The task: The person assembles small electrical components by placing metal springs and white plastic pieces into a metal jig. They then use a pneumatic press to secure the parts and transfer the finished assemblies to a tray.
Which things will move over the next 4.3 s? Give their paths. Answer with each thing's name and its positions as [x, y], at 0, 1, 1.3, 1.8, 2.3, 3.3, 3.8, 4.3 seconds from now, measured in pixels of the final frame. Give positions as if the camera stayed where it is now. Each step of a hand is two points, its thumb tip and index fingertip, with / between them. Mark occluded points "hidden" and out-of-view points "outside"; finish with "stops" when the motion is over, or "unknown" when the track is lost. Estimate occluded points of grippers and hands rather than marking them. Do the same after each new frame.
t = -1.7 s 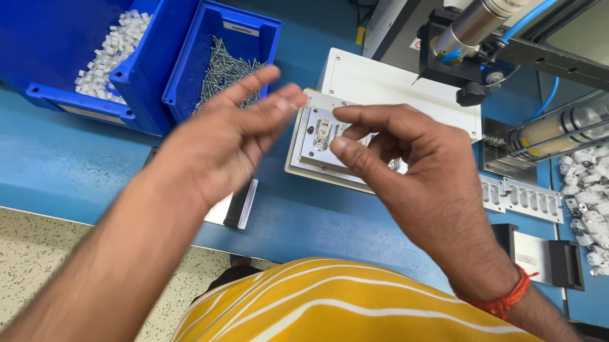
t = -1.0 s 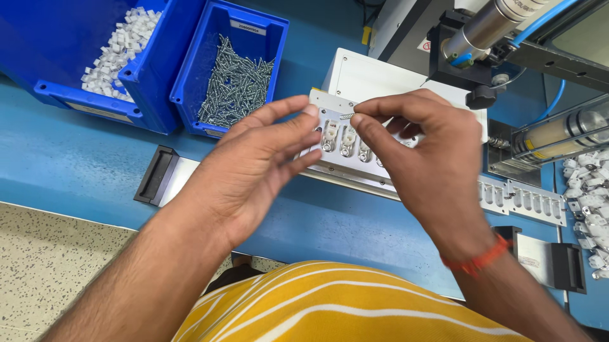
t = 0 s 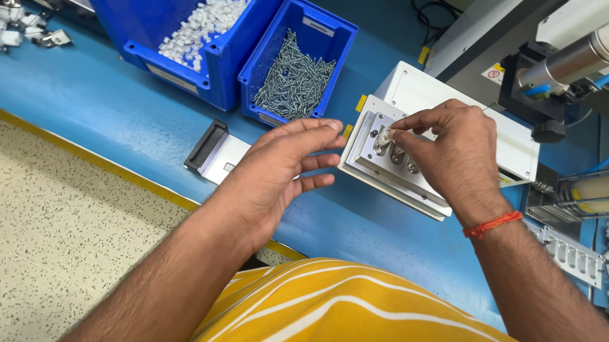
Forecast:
small metal spring: [388, 133] [401, 140] [399, 136] hidden hidden hidden hidden hidden
left hand: [333, 127]/[340, 131] [397, 132]/[392, 128] [394, 134]/[387, 134] [370, 132]/[360, 95] [190, 21]/[199, 2] [220, 21]/[236, 30] outside [435, 111]/[449, 135]
right hand: [392, 139]/[397, 128] [408, 151]/[415, 141] [401, 158]/[404, 141] [405, 167]/[421, 140] [451, 176]/[475, 146] [442, 237]/[461, 209] [447, 201]/[449, 174] [473, 147]/[466, 109]

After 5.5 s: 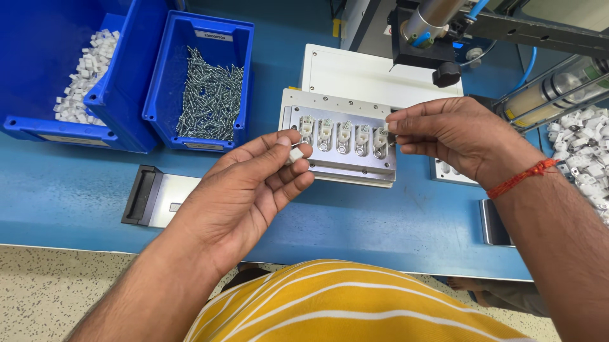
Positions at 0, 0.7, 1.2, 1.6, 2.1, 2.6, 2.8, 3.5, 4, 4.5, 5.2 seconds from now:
small white plastic piece: [386, 124] [383, 130] [385, 131] [384, 132] hidden hidden hidden [382, 146] stops
small white plastic piece: [295, 154] [287, 151] [287, 149] [291, 152] [315, 152] [348, 155] [384, 135] [371, 135] [367, 129] [367, 125] [367, 142]
small white plastic piece: hidden hidden hidden hidden hidden hidden hidden [287, 174] [284, 167] [280, 166] [306, 169]
left hand: [283, 141]/[298, 139] [275, 138]/[289, 135] [274, 138]/[286, 136] [277, 140]/[292, 138] [303, 148]/[312, 138] [333, 147]/[342, 145] [316, 143]/[325, 145] [285, 167]/[300, 164] [283, 164]/[297, 157] [275, 161]/[292, 155] [297, 166]/[308, 162]
right hand: [398, 124]/[393, 124] [390, 126]/[390, 127] [391, 126]/[393, 124] [389, 129]/[391, 131] [370, 143]/[367, 124] [356, 165]/[352, 146] [385, 134]/[381, 118] [375, 136]/[379, 136] [372, 129]/[375, 129] [372, 125]/[373, 126] [370, 140]/[371, 138]

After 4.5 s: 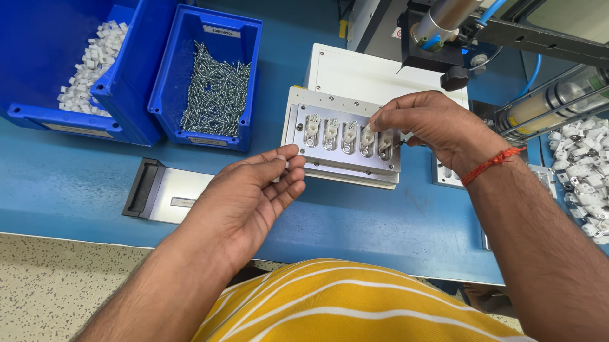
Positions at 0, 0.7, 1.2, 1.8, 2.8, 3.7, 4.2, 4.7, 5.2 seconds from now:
small white plastic piece: [370, 127] [369, 143] hidden hidden [442, 150] hidden hidden hidden hidden
small white plastic piece: [285, 164] [309, 167] [343, 176] [400, 155] [427, 139] [457, 128] [469, 128] [482, 127] [496, 127]
small white plastic piece: hidden hidden hidden hidden [392, 160] [432, 128] [510, 125] [515, 113] [498, 114]
left hand: [280, 159]/[296, 153] [301, 164]/[312, 161] [337, 184]/[343, 166] [362, 192]/[367, 178] [393, 160]/[393, 157] [429, 131]/[427, 127] [501, 127]/[493, 126] [325, 34]/[327, 21] [354, 103]/[329, 88]
right hand: [375, 127]/[376, 128] [372, 141]/[373, 140] [356, 184]/[348, 173] [409, 156]/[405, 152] [436, 139]/[436, 139] [467, 126]/[463, 122] [516, 131]/[503, 120] [520, 113]/[511, 110] [502, 113]/[501, 113]

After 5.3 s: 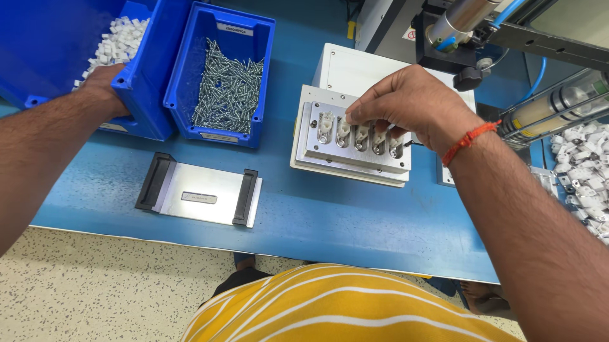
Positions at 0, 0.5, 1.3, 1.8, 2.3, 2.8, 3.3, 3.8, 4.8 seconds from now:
small white plastic piece: [346, 121] [342, 118] [349, 150] hidden hidden hidden hidden hidden hidden
small white plastic piece: hidden hidden [238, 80] [359, 148] [346, 144] [327, 139] [328, 143] [327, 143] hidden
white plastic and metal assemblies: hidden hidden hidden hidden hidden hidden [334, 154] [334, 154] [350, 156]
white plastic and metal assemblies: hidden hidden hidden hidden hidden hidden [363, 160] [363, 160] [381, 161]
left hand: [188, 104]/[169, 82] [180, 75]/[158, 54] [248, 83]/[245, 60] [355, 148]/[355, 142] [330, 155]/[326, 141] [325, 160]/[320, 141] [327, 161]/[322, 141] [329, 160]/[321, 140] [356, 159]/[350, 139]
right hand: [353, 119]/[355, 119] [347, 115]/[350, 114] [375, 148]/[373, 142] [362, 158]/[359, 146] [349, 144]/[348, 141] [333, 138]/[334, 137] [334, 139]/[336, 137] [329, 143]/[333, 137] [371, 167]/[377, 148]

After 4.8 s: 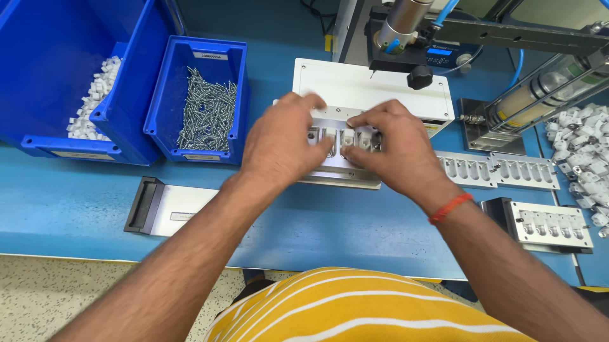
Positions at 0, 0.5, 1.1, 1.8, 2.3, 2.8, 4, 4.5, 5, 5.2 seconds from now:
five-slot metal jig plate: [341, 144] [341, 144] [341, 144] [341, 144] [341, 144] [341, 144] [329, 140] [325, 125] [423, 193] [397, 174]
white plastic and metal assemblies: [322, 140] [321, 117] [348, 174] [146, 192] hidden hidden hidden hidden hidden hidden
white plastic and metal assemblies: [358, 141] [433, 133] [436, 95] [145, 192] hidden hidden hidden hidden hidden hidden
left hand: [329, 143]/[320, 120] [307, 97]/[327, 97] [316, 152]/[349, 140] [120, 169]/[142, 160] outside outside [221, 211]/[225, 200] [290, 231]/[285, 223] [269, 239]/[270, 226] [279, 226]/[276, 216]
right hand: [350, 151]/[355, 128] [438, 100]/[419, 109] [407, 107]/[405, 89] [181, 195]/[168, 146] [230, 241]/[235, 215] [221, 250]/[234, 227] [332, 173]/[331, 111] [333, 166]/[328, 91] [415, 218]/[414, 170] [394, 195]/[383, 154]

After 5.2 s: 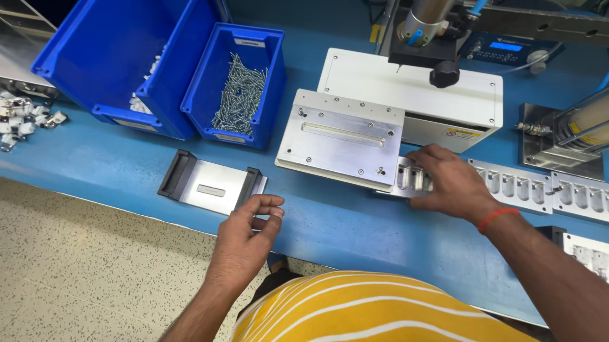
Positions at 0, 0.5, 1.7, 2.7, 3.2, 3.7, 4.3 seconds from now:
five-slot metal jig plate: [588, 260] hidden [490, 183] [341, 136] stops
left hand: [281, 216]/[281, 206] [269, 222]/[271, 212] [274, 210]/[256, 167] [321, 230]/[311, 149] [319, 237]/[304, 181] [226, 247]/[230, 234] [236, 102]/[240, 91]
right hand: [416, 204]/[412, 160] [430, 199]/[427, 151] [477, 240]/[490, 166] [336, 177]/[350, 111] [485, 70]/[493, 52] outside [399, 268]/[445, 222]

